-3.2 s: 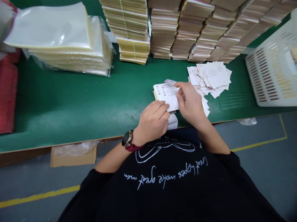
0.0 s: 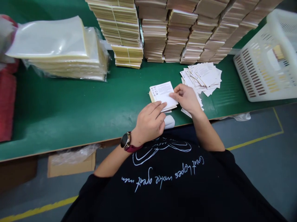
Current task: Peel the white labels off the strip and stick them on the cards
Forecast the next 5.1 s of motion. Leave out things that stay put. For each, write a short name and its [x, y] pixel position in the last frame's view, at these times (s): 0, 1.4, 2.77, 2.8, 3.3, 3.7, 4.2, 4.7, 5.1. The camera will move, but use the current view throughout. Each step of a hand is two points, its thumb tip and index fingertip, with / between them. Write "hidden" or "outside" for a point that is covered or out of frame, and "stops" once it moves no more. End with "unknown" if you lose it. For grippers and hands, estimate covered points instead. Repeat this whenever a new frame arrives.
white printed card: [165, 96] [192, 100] hidden hidden hidden hidden hidden hidden hidden
white printed card: hidden [165, 95] [165, 95] [165, 95] [165, 95] [168, 95] [188, 96] [193, 99] [193, 99]
white adhesive label: hidden [171, 122] [168, 98] [168, 98] [169, 100] [172, 99] [190, 101] hidden hidden
white adhesive label: hidden hidden hidden hidden hidden hidden hidden [167, 117] [181, 114]
left hand: [162, 119]/[166, 118] [164, 120]/[169, 119] [162, 117]/[164, 118] [162, 117]/[164, 118] [163, 117]/[165, 117] [161, 116]/[161, 119] [160, 116]/[161, 119] [160, 116]/[164, 110] [163, 119]/[167, 118]
right hand: [169, 95]/[175, 96] [178, 118]/[177, 120] [172, 93]/[173, 94] [172, 93]/[173, 94] [173, 91]/[175, 88] [174, 94]/[177, 96] [194, 93]/[195, 94] [173, 117]/[173, 118] [192, 109]/[193, 112]

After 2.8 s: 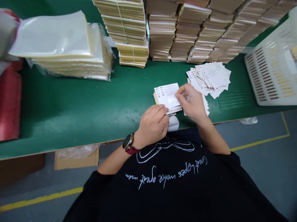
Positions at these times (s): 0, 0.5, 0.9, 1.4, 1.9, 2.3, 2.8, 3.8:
white printed card: [170, 96] [170, 96] [173, 97] [194, 99] [201, 105] [201, 105] hidden hidden
white adhesive label: [173, 101] [174, 102] [177, 102] [196, 103] hidden hidden hidden hidden
white adhesive label: hidden hidden hidden hidden [172, 122] [187, 120] [177, 101] [177, 101]
left hand: [167, 121]/[169, 121] [167, 120]/[169, 121] [166, 120]/[166, 122] [164, 119]/[166, 123] [164, 120]/[170, 115] [168, 123]/[172, 122] stops
right hand: [178, 95]/[179, 97] [179, 93]/[180, 90] [179, 96]/[183, 98] [200, 96]/[201, 96] [178, 122]/[178, 122] [199, 115]/[201, 119] [181, 94]/[181, 95] [177, 97]/[183, 99]

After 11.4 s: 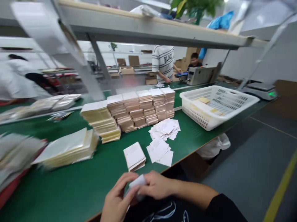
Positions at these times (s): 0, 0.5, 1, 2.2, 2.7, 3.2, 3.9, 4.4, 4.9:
white label strip: [137, 186] [142, 166] [135, 176] [132, 181] [134, 179] [135, 180] [135, 182] [129, 182] [136, 177]
white printed card: [135, 154] [135, 154] [135, 154] [135, 154] [135, 154] [135, 154] [138, 151] [156, 149] [148, 150]
white adhesive label: hidden hidden [136, 171] [137, 154] [136, 155] [141, 156] [143, 154] [161, 151] hidden
left hand: [139, 182]/[139, 178] [138, 158]/[137, 166] [138, 175]/[135, 171] [132, 176]/[132, 178] [134, 177]/[133, 178] [136, 176]/[133, 179] [136, 176]/[133, 181] [130, 176]/[131, 179] [137, 178]/[135, 171]
right hand: [135, 193]/[137, 196] [146, 162]/[144, 160] [139, 168]/[141, 168] [139, 151]/[142, 152] [137, 152]/[141, 155] [141, 150]/[147, 148] [142, 150]/[147, 150] [159, 149]/[162, 141] [140, 172]/[139, 169]

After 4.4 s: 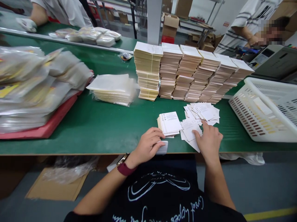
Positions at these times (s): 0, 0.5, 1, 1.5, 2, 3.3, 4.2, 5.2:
white label strip: [162, 148] [171, 148] [173, 151] [174, 146] [173, 145] [170, 147] stops
white adhesive label: hidden [173, 145] [178, 146] [174, 124] [172, 126] [195, 132] hidden hidden
white adhesive label: hidden hidden hidden hidden hidden [174, 145] [174, 124] [174, 126]
left hand: [164, 143]/[164, 146] [174, 150]/[172, 142] [177, 150]/[165, 156] [172, 144]/[166, 145] [173, 145]/[167, 144] [168, 147]/[171, 139] [164, 142]/[167, 142] [165, 142]/[167, 143]
right hand: [193, 130]/[198, 124] [176, 145]/[175, 142] [184, 141]/[183, 142] [177, 120]/[179, 123] [174, 121]/[176, 123] [179, 143]/[179, 144] [176, 120]/[177, 120] [176, 121]/[180, 124]

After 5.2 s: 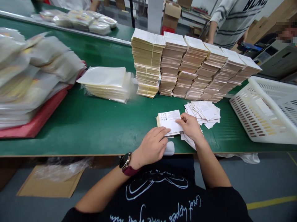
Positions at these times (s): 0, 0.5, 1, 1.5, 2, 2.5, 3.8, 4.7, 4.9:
white printed card: [172, 121] [191, 129] [191, 130] hidden hidden hidden hidden hidden hidden
white printed card: hidden [170, 122] [170, 122] [170, 122] [170, 122] [172, 122] [189, 128] hidden hidden
white adhesive label: [174, 126] [194, 133] hidden hidden hidden hidden hidden hidden hidden
white adhesive label: hidden hidden [171, 148] [179, 123] [172, 125] [175, 127] [191, 131] hidden hidden
white adhesive label: hidden hidden hidden hidden hidden hidden [180, 142] [172, 127] [176, 127]
right hand: [176, 120]/[181, 123] [190, 132]/[191, 125] [175, 144]/[176, 146] [182, 119]/[183, 120] [175, 120]/[175, 122] [176, 122]/[181, 122] [188, 139]/[189, 143] [172, 121]/[174, 117] [173, 121]/[177, 117]

